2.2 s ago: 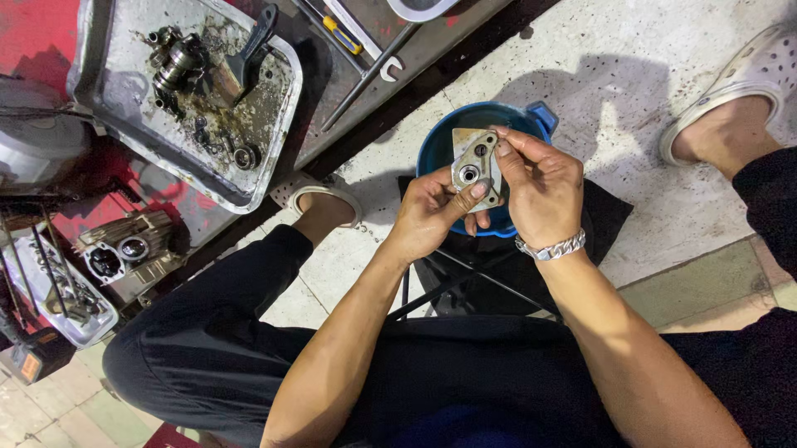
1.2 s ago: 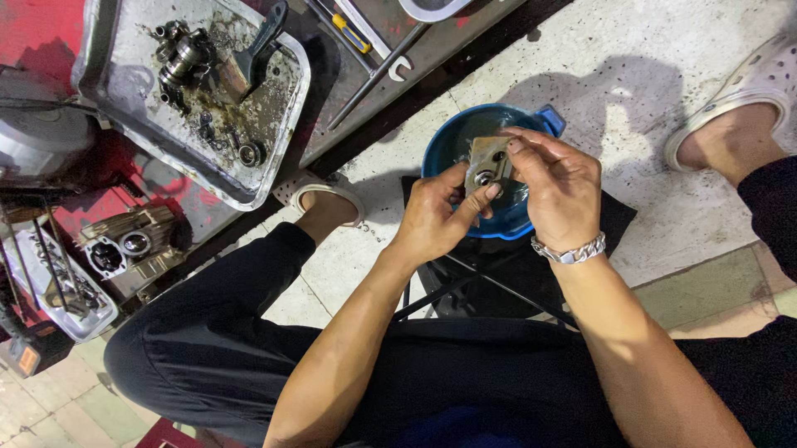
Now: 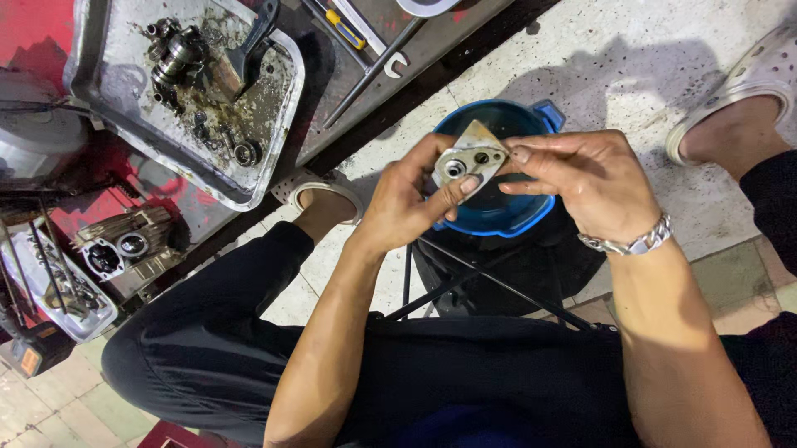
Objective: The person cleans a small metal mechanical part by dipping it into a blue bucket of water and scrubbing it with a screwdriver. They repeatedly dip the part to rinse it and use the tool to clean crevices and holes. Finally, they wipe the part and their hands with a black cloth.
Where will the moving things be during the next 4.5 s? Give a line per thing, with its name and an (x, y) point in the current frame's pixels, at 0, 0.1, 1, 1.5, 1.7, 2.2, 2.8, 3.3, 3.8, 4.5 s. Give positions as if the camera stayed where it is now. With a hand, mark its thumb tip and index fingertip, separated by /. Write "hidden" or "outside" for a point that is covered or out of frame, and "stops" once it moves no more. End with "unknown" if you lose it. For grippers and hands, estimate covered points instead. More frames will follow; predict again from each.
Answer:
finned metal engine cover: (470, 157) (461, 157) (456, 180) (453, 188) (450, 189) (452, 181) (454, 175) (452, 176) stops
thin triangular gasket plate with holes: (471, 163) (464, 162) (460, 185) (461, 195) (457, 195) (458, 187) stops
left hand: (476, 186)/(468, 158) (465, 182)/(457, 142) (460, 211)/(461, 183) (460, 222)/(460, 188) (458, 218)/(456, 181) (464, 209)/(460, 171) (467, 193)/(464, 149) (464, 191)/(461, 148) (466, 185)/(456, 143) (462, 184)/(454, 142)
right hand: (524, 153)/(509, 143) (519, 161)/(505, 149) (506, 188)/(502, 185) (501, 198)/(499, 194) (503, 203)/(496, 190) (494, 186)/(486, 180) (491, 172)/(484, 148) (478, 181)/(482, 147) (476, 183)/(476, 146) (461, 195)/(473, 146)

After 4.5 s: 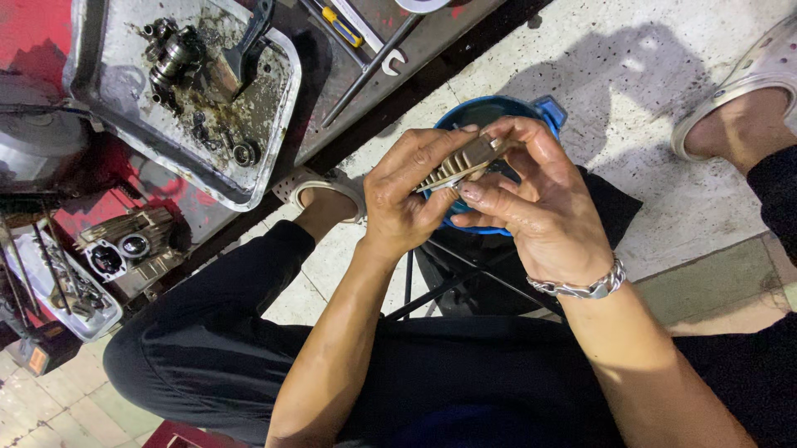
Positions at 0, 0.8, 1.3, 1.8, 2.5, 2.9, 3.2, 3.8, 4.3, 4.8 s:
finned metal engine cover: (458, 163) (435, 131) (403, 129) (401, 128) (410, 131) (438, 150) (452, 165) (461, 182) (465, 195) (462, 197)
thin triangular gasket plate with holes: (464, 174) (443, 133) (424, 129) (407, 126) (417, 132) (440, 157) (453, 172) (463, 188) (466, 202) (462, 202)
yellow-handled screwdriver: (327, 14) (327, 14) outside outside (544, 53) (576, 158) (591, 164) (610, 171) (612, 175) (601, 172)
left hand: (473, 175)/(465, 131) (457, 148)/(443, 135) (420, 141)/(407, 142) (418, 140)/(406, 137) (430, 145)/(422, 115) (460, 171)/(452, 129) (466, 186)/(466, 147) (470, 206)/(474, 162) (472, 228)/(475, 187) (471, 234)/(474, 186)
right hand: (471, 188)/(486, 136) (495, 105)/(483, 116) (356, 7)/outside (371, 17)/outside (553, 55)/(561, 35) (642, 169)/(648, 157) (645, 191)/(642, 174) (655, 191)/(655, 168) (650, 189)/(648, 165) (633, 189)/(641, 169)

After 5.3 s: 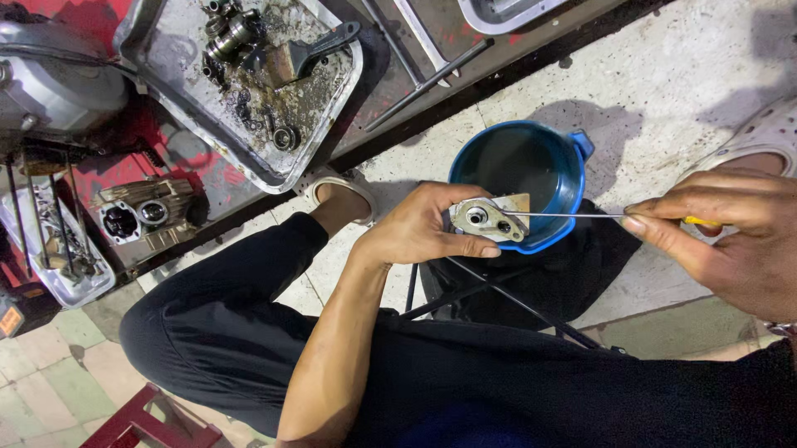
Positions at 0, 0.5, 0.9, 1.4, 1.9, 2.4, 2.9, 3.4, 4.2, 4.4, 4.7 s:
finned metal engine cover: (491, 215) (501, 210) (498, 204) (492, 209) (499, 227) (473, 173) (470, 132) (458, 132) (440, 122) (441, 122) (450, 127)
thin triangular gasket plate with holes: (491, 221) (512, 212) (512, 203) (506, 210) (515, 225) (491, 171) (486, 122) (472, 123) (444, 116) (446, 116) (453, 119)
yellow-handled screwdriver: (615, 217) (591, 220) (609, 213) (610, 215) (605, 221) (630, 185) (585, 206) (576, 213) (554, 211) stops
left hand: (495, 258)/(502, 221) (512, 257)/(518, 221) (511, 247)/(510, 204) (504, 254)/(505, 215) (499, 270)/(510, 235) (445, 141)/(491, 161) (448, 130)/(474, 111) (437, 132)/(463, 81) (431, 125)/(423, 74) (432, 125)/(424, 74) (441, 132)/(429, 72)
right hand: (629, 225)/(632, 214) (598, 227)/(610, 218) (621, 218)/(630, 209) (623, 221)/(636, 212) (616, 225)/(628, 220) (640, 184)/(655, 183) (599, 217)/(610, 208) (596, 234)/(598, 218) (569, 229)/(569, 212) stops

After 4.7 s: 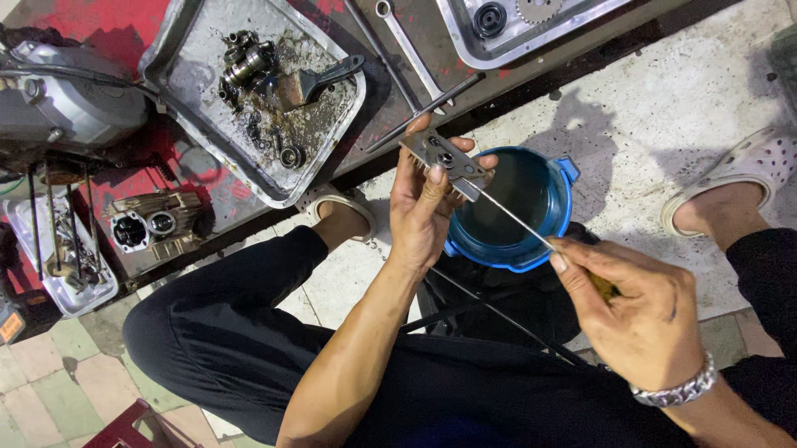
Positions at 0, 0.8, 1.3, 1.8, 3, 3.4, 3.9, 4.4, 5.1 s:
finned metal engine cover: (446, 164) (440, 160) (445, 157) (463, 170) (540, 220) (564, 274) outside outside outside
thin triangular gasket plate with holes: (450, 161) (436, 157) (435, 152) (447, 162) (467, 373) (467, 373) (467, 373) (467, 373) outside
yellow-handled screwdriver: (543, 241) (528, 249) (528, 252) (529, 234) (589, 233) (531, 368) (499, 443) (479, 398) outside
left hand: (439, 168)/(427, 118) (451, 168)/(413, 120) (458, 169)/(426, 115) (473, 176)/(441, 128) (529, 205)/(553, 182) (575, 245)/(604, 258) outside/(787, 447) outside/(755, 447) outside
right hand: (560, 259)/(559, 239) (537, 267)/(536, 248) (539, 267)/(537, 248) (538, 250)/(538, 233) (540, 255)/(554, 222) (711, 355)/(689, 327) (522, 425)/(524, 424) (463, 403)/(466, 405) outside

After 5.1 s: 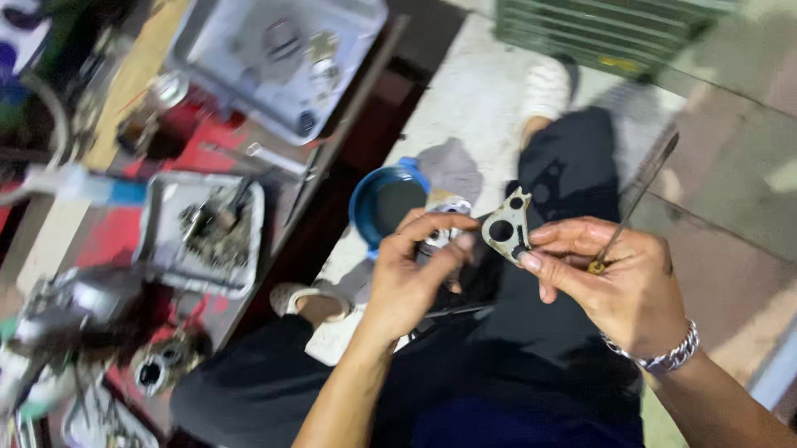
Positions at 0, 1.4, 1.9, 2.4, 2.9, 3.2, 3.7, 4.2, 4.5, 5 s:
finned metal engine cover: (445, 227) (301, 215) (218, 259) (182, 361) (166, 275) (258, 176) (391, 127) (398, 132) stops
thin triangular gasket plate with holes: (508, 228) (319, 202) (208, 240) (151, 371) (142, 382) stops
yellow-handled screwdriver: (626, 220) (351, 162) (304, 181) (322, 195) (350, 166) (366, 119) (435, 109) (436, 115) stops
left hand: (468, 243)/(475, 230) (318, 213)/(322, 215) (229, 263)/(241, 267) (160, 358)/(165, 354) (190, 284)/(133, 263) (279, 211)/(223, 151) (399, 149)/(363, 87) (399, 149)/(375, 91) (402, 151)/(376, 95) (394, 152)/(377, 104)
right hand: (533, 262)/(531, 242) (352, 208)/(345, 196) (311, 219)/(310, 219) (331, 224)/(331, 225) (354, 196)/(351, 197) (366, 159)/(360, 159) (428, 146)/(420, 155) (431, 153)/(427, 160) stops

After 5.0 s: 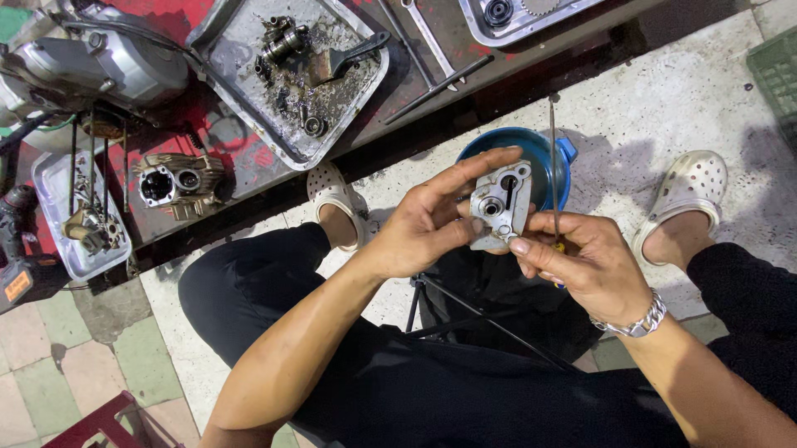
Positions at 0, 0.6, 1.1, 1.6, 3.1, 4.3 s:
finned metal engine cover: (501, 204) (504, 210) (510, 218) (506, 221) (507, 240) (455, 215)
yellow-handled screwdriver: (555, 199) (559, 201) (564, 205) (559, 205) (537, 209) (561, 242)
left hand: (483, 228)/(504, 162) (479, 225)/(497, 168) (486, 218)/(504, 167) (482, 216)/(500, 178) (485, 220)/(498, 204) (478, 231)/(472, 208)
right hand: (518, 245)/(511, 241) (520, 251)/(515, 248) (515, 245)/(509, 226) (515, 247)/(509, 228) (522, 223)/(519, 229) (569, 249)/(583, 248)

